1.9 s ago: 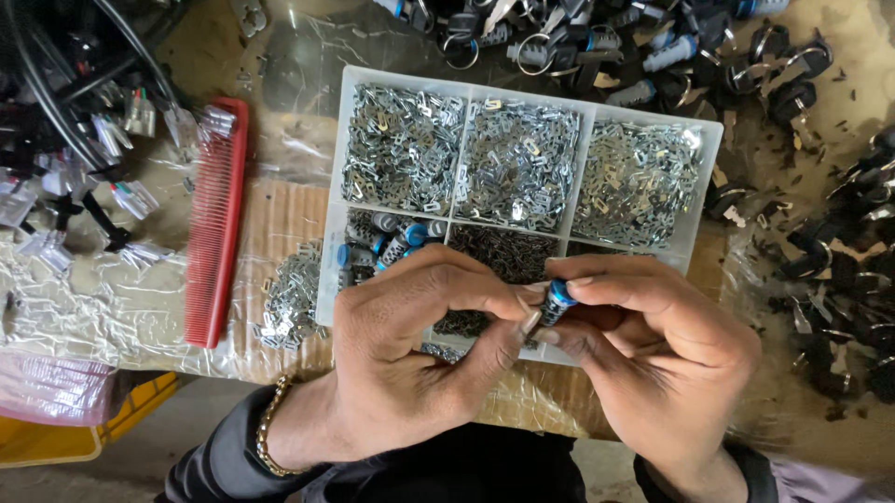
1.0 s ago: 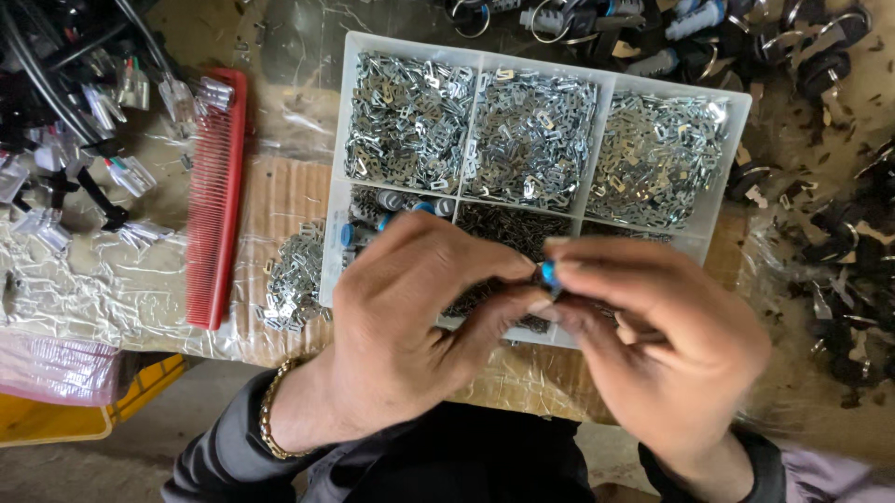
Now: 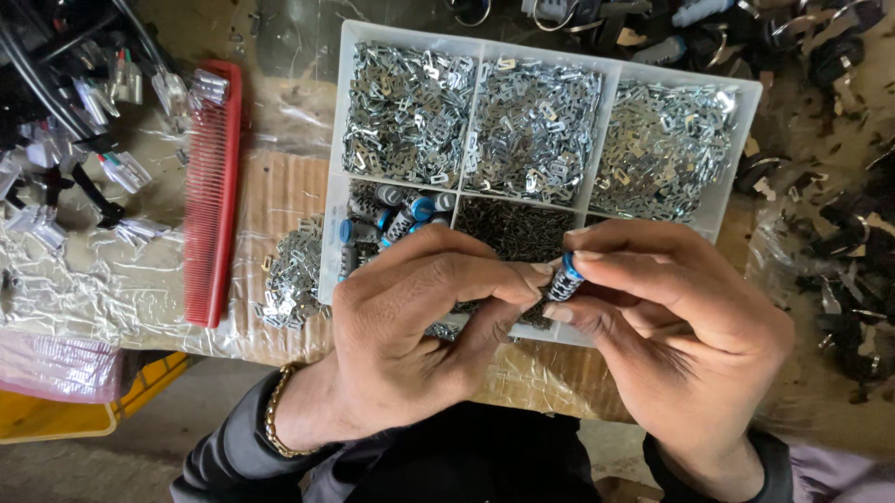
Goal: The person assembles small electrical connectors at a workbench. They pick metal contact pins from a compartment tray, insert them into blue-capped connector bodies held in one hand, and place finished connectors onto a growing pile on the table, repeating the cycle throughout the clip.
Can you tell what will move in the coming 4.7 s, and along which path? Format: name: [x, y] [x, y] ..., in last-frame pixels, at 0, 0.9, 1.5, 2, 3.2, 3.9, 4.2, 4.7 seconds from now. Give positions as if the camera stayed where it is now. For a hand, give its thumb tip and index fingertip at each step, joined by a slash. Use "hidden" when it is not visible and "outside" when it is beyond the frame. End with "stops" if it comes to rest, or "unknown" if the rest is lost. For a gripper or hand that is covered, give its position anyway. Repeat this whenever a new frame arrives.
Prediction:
blue-capped grey slotted cylinder: [565, 278] [572, 268] [571, 285] [578, 272] [585, 264] [573, 289] [580, 274] [588, 265]
left hand: [523, 300]/[524, 284] [523, 286]/[518, 260] [547, 294]/[535, 280] [536, 260]/[518, 243] [526, 268]/[515, 254] [542, 308]/[527, 286] [522, 269]/[514, 241] [538, 307]/[535, 290]
right hand: [573, 294]/[589, 255] [572, 288]/[593, 245] [567, 298]/[590, 263] [573, 282]/[600, 247] [576, 281]/[609, 235] [571, 296]/[601, 271] [580, 284]/[606, 243] [593, 296]/[617, 231]

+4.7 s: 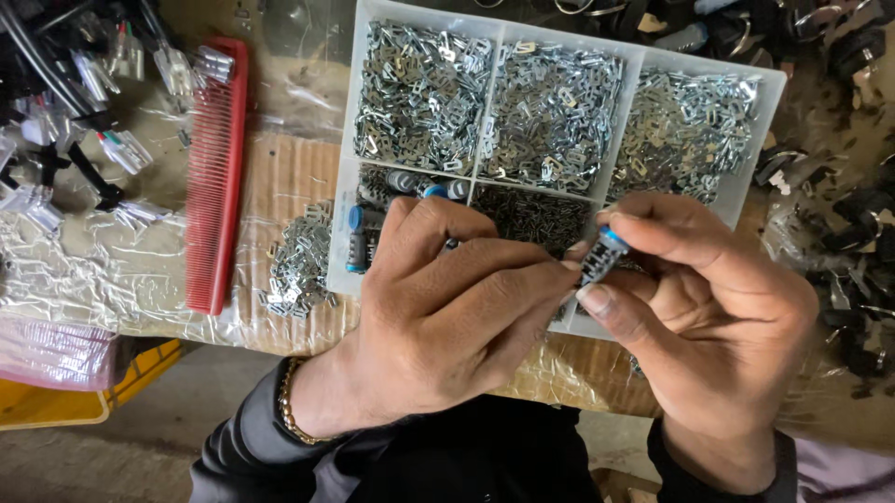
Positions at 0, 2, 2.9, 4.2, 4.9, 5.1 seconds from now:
blue-capped grey slotted cylinder: [601, 256] [633, 445] [695, 498] [488, 427] [457, 433] [464, 452]
pair of black-headed keys on a ring: hidden [396, 424] [703, 386] stops
left hand: [549, 298]/[549, 281] [443, 500]/[462, 470] [285, 378]/[287, 373] [396, 396]/[387, 387] [393, 398]/[359, 349] [355, 371]/[347, 335]
right hand: [605, 288]/[632, 222] [635, 462]/[651, 440] outside/[717, 485] [483, 455]/[500, 405] [455, 460]/[460, 404] [464, 473]/[468, 414]

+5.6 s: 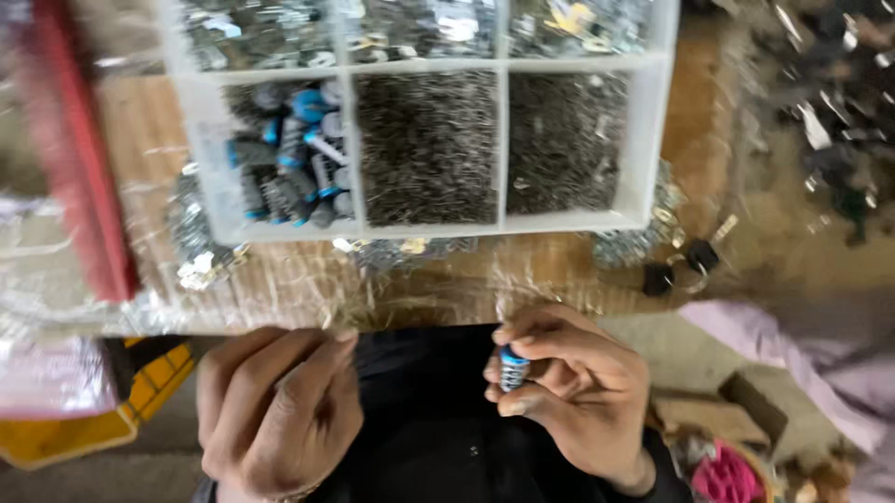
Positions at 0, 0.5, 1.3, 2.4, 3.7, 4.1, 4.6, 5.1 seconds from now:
blue-capped grey slotted cylinder: [513, 369] [487, 370] [489, 376] [422, 401] [469, 375] [452, 391] [527, 371] [498, 382]
left hand: [368, 345]/[377, 349] [470, 406]/[480, 376] [392, 363]/[396, 343] [383, 395]/[366, 348] [334, 329]/[279, 269] [344, 360]/[347, 348] [498, 389]/[496, 384] [478, 396]/[478, 383]
right hand: [505, 398]/[518, 343] [495, 400]/[495, 353] [496, 401]/[496, 344] [439, 425]/[431, 380] [465, 405]/[474, 356] [462, 414]/[464, 361] [526, 401]/[541, 348] [500, 407]/[504, 353]

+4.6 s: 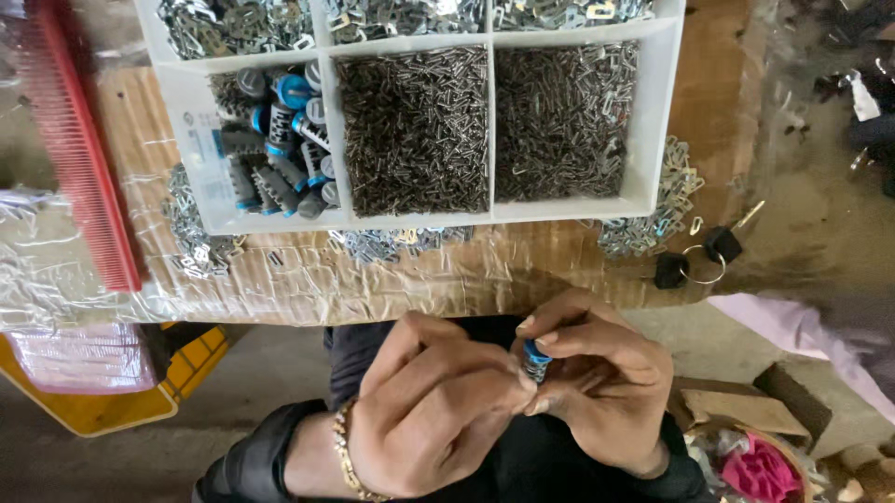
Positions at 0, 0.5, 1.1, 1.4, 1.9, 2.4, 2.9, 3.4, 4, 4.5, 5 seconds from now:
blue-capped grey slotted cylinder: [534, 363] [504, 373] [491, 415] [636, 373] [580, 377] [464, 403] [452, 427] [491, 357] [470, 357] [577, 395] [540, 310]
pair of black-headed keys on a ring: [698, 260] [698, 260] [698, 260] [698, 260] [698, 260] [698, 260] [698, 260] [698, 260] [698, 260] [698, 260] [371, 293]
left hand: [501, 382]/[495, 377] [478, 388]/[475, 376] [474, 413]/[487, 372] [584, 306]/[591, 229] [462, 327]/[467, 318] [422, 427]/[422, 402] [431, 443]/[431, 393] [340, 328]/[334, 316] [427, 373]/[418, 371] [573, 410]/[594, 342] [455, 339]/[451, 314]
right hand: [533, 393]/[549, 340] [506, 399]/[510, 344] [512, 425]/[512, 375] [636, 414]/[651, 362] [564, 415]/[595, 351] [474, 414]/[473, 370] [468, 437]/[444, 384] [500, 387]/[495, 317] [472, 384]/[482, 334] [593, 418]/[589, 369] [576, 323]/[571, 294]

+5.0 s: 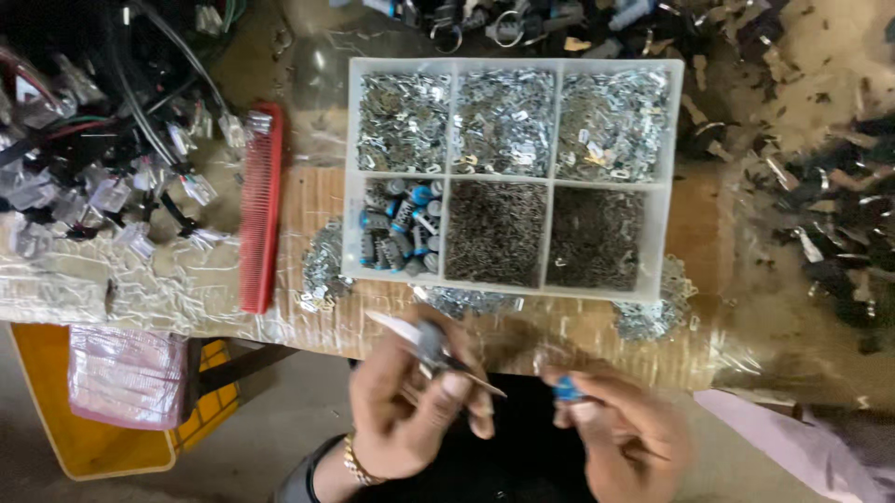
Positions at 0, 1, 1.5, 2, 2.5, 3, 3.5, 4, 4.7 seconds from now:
blue-capped grey slotted cylinder: hidden hidden hidden [569, 222] [561, 237] [563, 242] [549, 238] [561, 243] [565, 225]
left hand: [501, 392]/[499, 372] [462, 490]/[469, 470] [366, 235]/[386, 195] [493, 266]/[479, 252] [515, 255]/[507, 229] [519, 255]/[506, 235] [524, 229]/[512, 210] [513, 263]/[506, 245] [522, 232]/[503, 219]
right hand: [597, 406]/[594, 379] [576, 456]/[534, 419] [568, 283]/[594, 196] [573, 223]/[564, 184] [555, 259]/[571, 208] [563, 264]/[575, 220] [549, 249]/[563, 213] [561, 262]/[576, 217] [565, 241]/[585, 194]

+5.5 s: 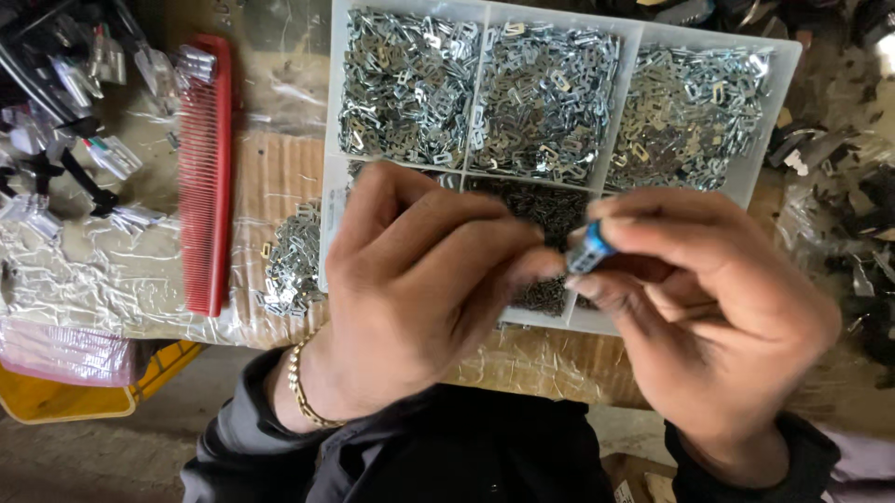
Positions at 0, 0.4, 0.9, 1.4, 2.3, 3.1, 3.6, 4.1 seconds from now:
blue-capped grey slotted cylinder: [587, 249] [600, 246] [588, 260] [599, 243] [570, 264] [585, 264] [584, 276] [583, 278]
left hand: [566, 277]/[532, 247] [568, 275]/[549, 254] [567, 276]/[542, 263] [553, 237]/[531, 216] [575, 275]/[535, 249] [553, 273]/[534, 256] [551, 284]/[517, 278] [551, 282]/[516, 282]
right hand: [591, 269]/[619, 229] [596, 268]/[626, 212] [586, 281]/[614, 241] [593, 262]/[628, 211] [570, 271]/[593, 236] [586, 276]/[612, 239] [572, 289]/[612, 261] [569, 290]/[609, 264]

